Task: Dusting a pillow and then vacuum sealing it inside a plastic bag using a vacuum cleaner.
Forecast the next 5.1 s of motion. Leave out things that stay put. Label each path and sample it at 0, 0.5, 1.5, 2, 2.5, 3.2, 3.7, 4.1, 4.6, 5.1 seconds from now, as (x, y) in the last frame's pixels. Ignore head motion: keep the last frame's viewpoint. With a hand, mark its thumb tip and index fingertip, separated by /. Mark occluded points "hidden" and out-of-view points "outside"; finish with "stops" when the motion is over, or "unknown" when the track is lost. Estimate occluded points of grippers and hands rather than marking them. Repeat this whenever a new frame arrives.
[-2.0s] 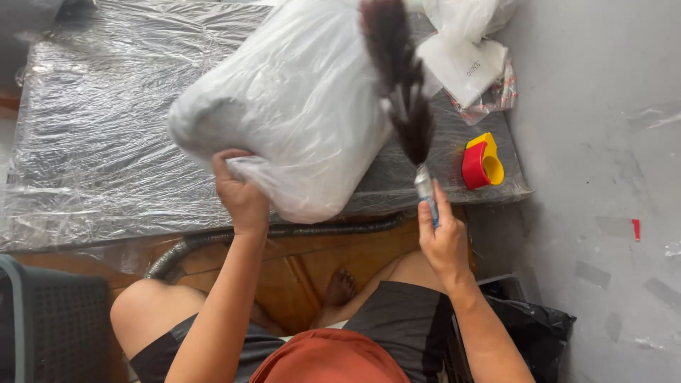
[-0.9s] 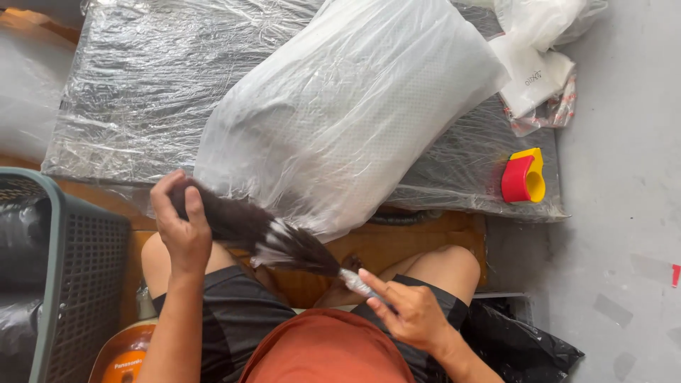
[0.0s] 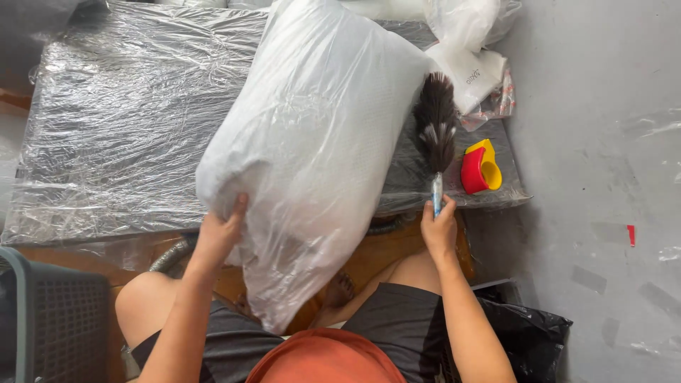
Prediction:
white pillow in clear plastic bag: (314, 138) (318, 140) (314, 118) (311, 124) (315, 119) (307, 111) (304, 110) (308, 112) (310, 123) (301, 107)
dark feather duster with blue handle: (436, 144) (421, 130) stops
left hand: (242, 198)/(236, 202) (233, 195)/(224, 193) (305, 243)/(259, 215) (230, 267)/(226, 241) (234, 282)/(233, 243) (238, 275)/(240, 247) (284, 200)/(269, 202) (302, 206)/(298, 211) (289, 223)/(287, 219) (327, 217)/(301, 215)
right hand: (428, 203)/(443, 195) (345, 229)/(379, 201) (370, 233)/(376, 227) (417, 235)/(422, 226) (396, 241)/(430, 206) (335, 245)/(309, 221) (317, 253)/(296, 231) (319, 266)/(316, 229) (373, 208)/(387, 203) (320, 248)/(318, 227)

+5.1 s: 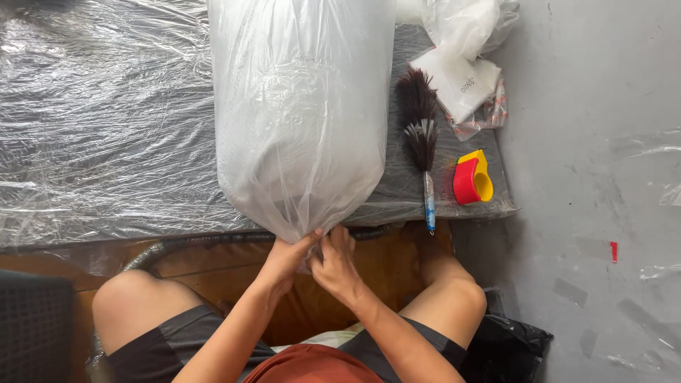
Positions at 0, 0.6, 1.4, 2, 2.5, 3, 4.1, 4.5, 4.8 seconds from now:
white pillow in clear plastic bag: (301, 106) (293, 104) (290, 105) (280, 112) (281, 106) (277, 106) (280, 114) (277, 110) (284, 112)
dark feather duster with blue handle: (421, 144) (418, 135) (303, 165) (285, 126) (292, 55) (368, 36) (361, 56) (361, 31) (421, 112)
left hand: (325, 224)/(295, 218) (268, 229)/(247, 209) (257, 245)/(248, 226) (230, 252)/(229, 234) (234, 250)/(229, 230) (233, 249)/(226, 228) (234, 255)/(192, 223) stops
right hand: (315, 254)/(313, 232) (416, 189)/(435, 178) (359, 242)/(356, 211) (362, 198)/(364, 173) (364, 124)/(370, 97) (426, 112)/(434, 98) (384, 153)/(394, 128) (410, 96)/(420, 80) (423, 168)/(436, 159)

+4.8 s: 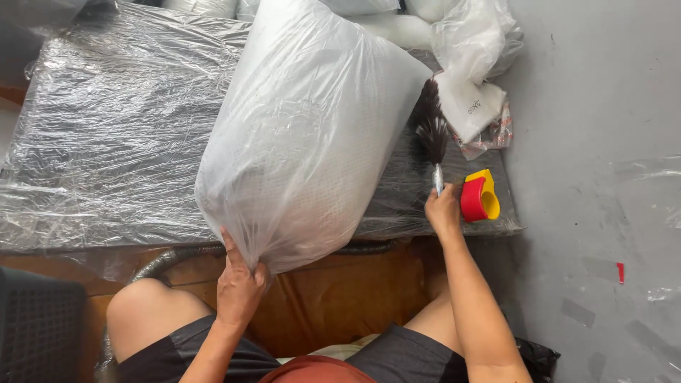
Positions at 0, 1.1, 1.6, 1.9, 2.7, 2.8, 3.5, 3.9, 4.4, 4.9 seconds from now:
white pillow in clear plastic bag: (309, 133) (345, 114) (317, 122) (317, 127) (310, 126) (309, 128) (297, 125) (301, 127) (301, 121) (304, 112)
dark feather duster with blue handle: (433, 138) (426, 153) (426, 153) (426, 153) (426, 153) (426, 153) (420, 128) (373, 159) (439, 117) (244, 170)
left hand: (257, 267)/(220, 232) (312, 238)/(308, 235) (299, 250)/(291, 250) (279, 274)/(280, 261) (284, 243)/(278, 236) (278, 239)/(257, 226) (272, 235)/(212, 218) (269, 236)/(195, 224) (263, 233)/(209, 216) (265, 234)/(208, 218)
right hand: (435, 191)/(446, 184) (276, 195)/(284, 145) (303, 245)/(310, 215) (302, 257)/(283, 245) (376, 227)/(374, 214) (407, 206)/(420, 189) (406, 215)/(421, 192) (371, 265)/(377, 233) (424, 196)/(436, 180) (331, 192)/(326, 166)

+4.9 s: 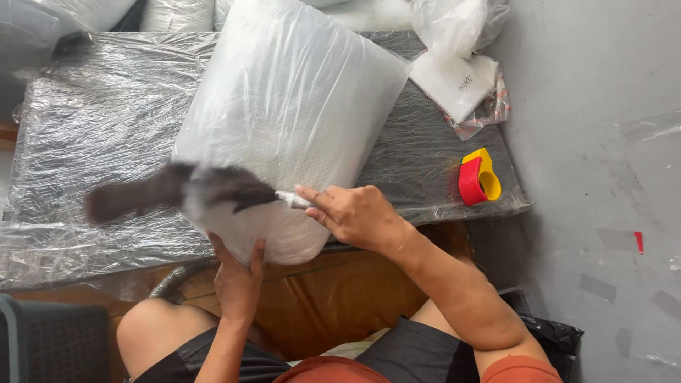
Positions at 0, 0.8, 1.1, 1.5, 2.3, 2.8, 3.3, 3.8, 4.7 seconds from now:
white pillow in clear plastic bag: (285, 119) (295, 122) (297, 125) (292, 128) (286, 126) (278, 131) (286, 133) (287, 136) (305, 142)
dark feather duster with blue handle: (218, 189) (278, 197) (291, 219) (290, 226) (227, 159) (297, 91) (270, 266) (418, 145) (436, 146)
left hand: (263, 245)/(206, 236) (270, 261)/(223, 250) (260, 268)/(226, 249) (265, 262)/(235, 255) (267, 259)/(235, 251) (266, 263)/(235, 249) (273, 276)/(257, 268) (269, 258)/(252, 251) (307, 286)/(285, 263)
right hand: (316, 197)/(308, 172) (359, 255)/(352, 227) (368, 278)/(361, 253) (380, 247)/(378, 225) (327, 168)/(319, 143) (377, 135)/(375, 119) (362, 283)/(355, 258) (430, 209)/(435, 195) (370, 238)/(372, 219)

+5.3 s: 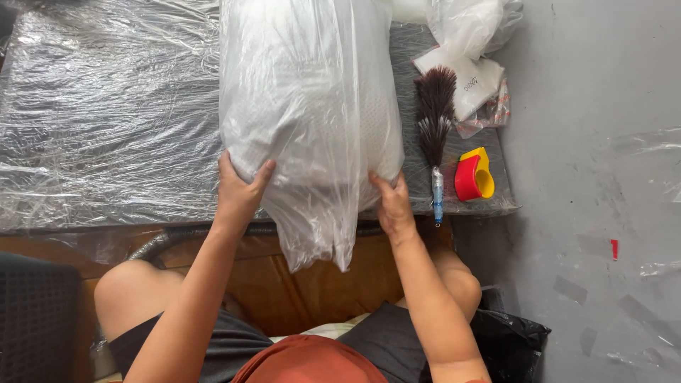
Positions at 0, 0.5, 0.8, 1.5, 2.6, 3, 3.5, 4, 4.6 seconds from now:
white pillow in clear plastic bag: (311, 106) (315, 130) (316, 148) (310, 154) (335, 132) (331, 128) (321, 131) stops
grey vacuum hose with nozzle: (194, 231) (194, 231) (194, 231) (194, 231) (223, 229) (253, 229) (272, 225) (289, 223) (284, 227)
left hand: (276, 161)/(232, 150) (295, 224)/(292, 219) (257, 235)/(260, 235) (345, 256)/(341, 229) (384, 247)/(384, 206) (371, 226)/(396, 211) (382, 240)/(370, 217) (364, 212)/(354, 213) (354, 210)/(343, 220)
right hand: (366, 175)/(383, 155) (365, 229)/(363, 220) (393, 231)/(389, 228) (410, 251)/(380, 237) (381, 270)/(389, 254) (372, 310)/(372, 296) (417, 253)/(418, 242) (423, 249)/(435, 230) (387, 260)/(400, 241)

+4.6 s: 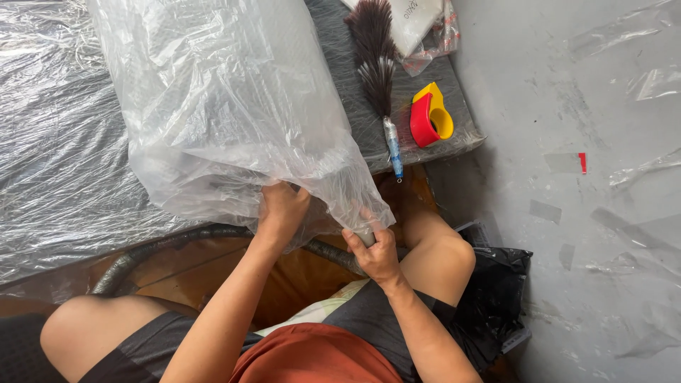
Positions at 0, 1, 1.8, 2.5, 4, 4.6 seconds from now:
grey vacuum hose with nozzle: (213, 230) (216, 229) (200, 230) (193, 235) (181, 234) (175, 235)
left hand: (300, 187)/(293, 201) (308, 189)/(306, 182) (305, 185)/(294, 191) (301, 188)/(296, 200) (312, 182)/(301, 176) (303, 187)/(300, 187)
right hand: (340, 232)/(351, 210) (329, 218)/(336, 175) (327, 210)/(331, 173) (327, 214)/(338, 179) (337, 227)/(334, 182) (332, 220)/(336, 178)

